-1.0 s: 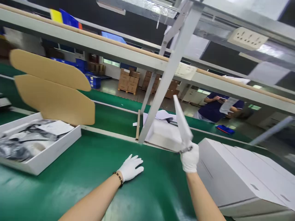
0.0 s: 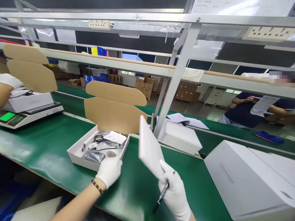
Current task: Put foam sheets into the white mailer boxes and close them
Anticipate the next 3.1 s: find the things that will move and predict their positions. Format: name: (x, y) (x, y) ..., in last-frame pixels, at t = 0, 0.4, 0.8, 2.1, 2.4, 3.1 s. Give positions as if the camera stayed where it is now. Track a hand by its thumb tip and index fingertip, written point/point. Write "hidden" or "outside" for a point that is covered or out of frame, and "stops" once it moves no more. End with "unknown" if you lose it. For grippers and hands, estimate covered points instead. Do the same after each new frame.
black pen: (161, 196) (149, 196) (155, 177) hidden hidden (156, 170)
white foam sheet: (151, 149) (142, 163) (141, 168) hidden hidden hidden
white mailer box: (99, 149) (141, 170) (140, 172) hidden (142, 179) (145, 153)
left hand: (120, 162)/(118, 160) (124, 181)/(131, 170) (135, 156)/(132, 146) unknown
right hand: (164, 177)/(159, 168) (154, 189)/(147, 171) (151, 172)/(159, 159) unknown

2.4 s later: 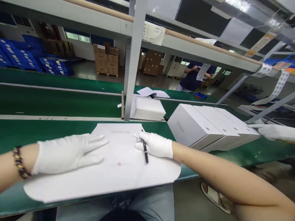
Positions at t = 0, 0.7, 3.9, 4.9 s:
black pen: hidden (132, 144) (165, 118) (146, 166)
white mailer box: (118, 160) (120, 133) (114, 148) (164, 133)
left hand: (96, 158)/(102, 141) (115, 151)/(121, 136) unknown

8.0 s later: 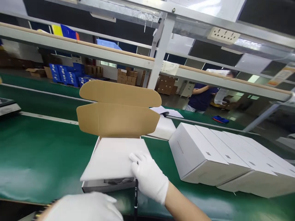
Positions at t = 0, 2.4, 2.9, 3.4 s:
black pen: (136, 195) hidden (148, 151) (143, 162)
white mailer box: (118, 165) hidden (123, 166) (122, 172)

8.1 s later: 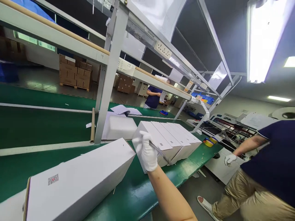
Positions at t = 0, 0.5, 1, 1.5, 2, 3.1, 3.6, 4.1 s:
black pen: (158, 151) (125, 161) (103, 167) (116, 158) (147, 163) (131, 126) (128, 143) (119, 200)
white foam sheet: hidden hidden hidden hidden hidden (121, 120) (115, 131) (94, 161)
white mailer box: (154, 141) (154, 141) (154, 141) (154, 141) (172, 140) hidden hidden hidden
white mailer box: hidden hidden (137, 147) (140, 146) (163, 145) (160, 140) stops
white mailer box: (167, 140) (167, 140) (167, 140) (167, 140) (180, 138) hidden hidden hidden
white mailer box: (177, 139) (177, 139) (177, 139) (177, 139) (188, 137) hidden hidden hidden

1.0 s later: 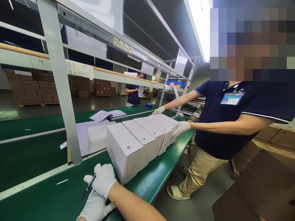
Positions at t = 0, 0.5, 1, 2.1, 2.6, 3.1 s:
black pen: (88, 187) (104, 170) (138, 162) (113, 131) (110, 151) outside
white foam sheet: hidden hidden hidden (101, 128) (91, 143) (54, 193)
white mailer box: (141, 142) (141, 142) (155, 132) hidden hidden hidden
white mailer box: (124, 150) (127, 149) (150, 139) (147, 135) stops
white mailer box: (152, 135) (152, 135) (161, 128) hidden hidden hidden
white mailer box: (161, 131) (161, 131) (168, 125) hidden hidden hidden
right hand: (83, 180)/(95, 173) (102, 168)/(105, 163) (134, 155)/(138, 155) (112, 129)/(112, 127) unknown

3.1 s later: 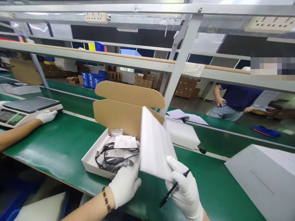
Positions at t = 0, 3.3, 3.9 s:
black pen: (173, 189) (168, 194) (158, 162)
white mailer box: (113, 155) (144, 175) (150, 145)
left hand: (137, 178)/(135, 175) (133, 177)/(137, 157) (140, 157)/(144, 144)
right hand: (171, 176)/(170, 171) (156, 201)/(158, 172) (155, 167)/(157, 152)

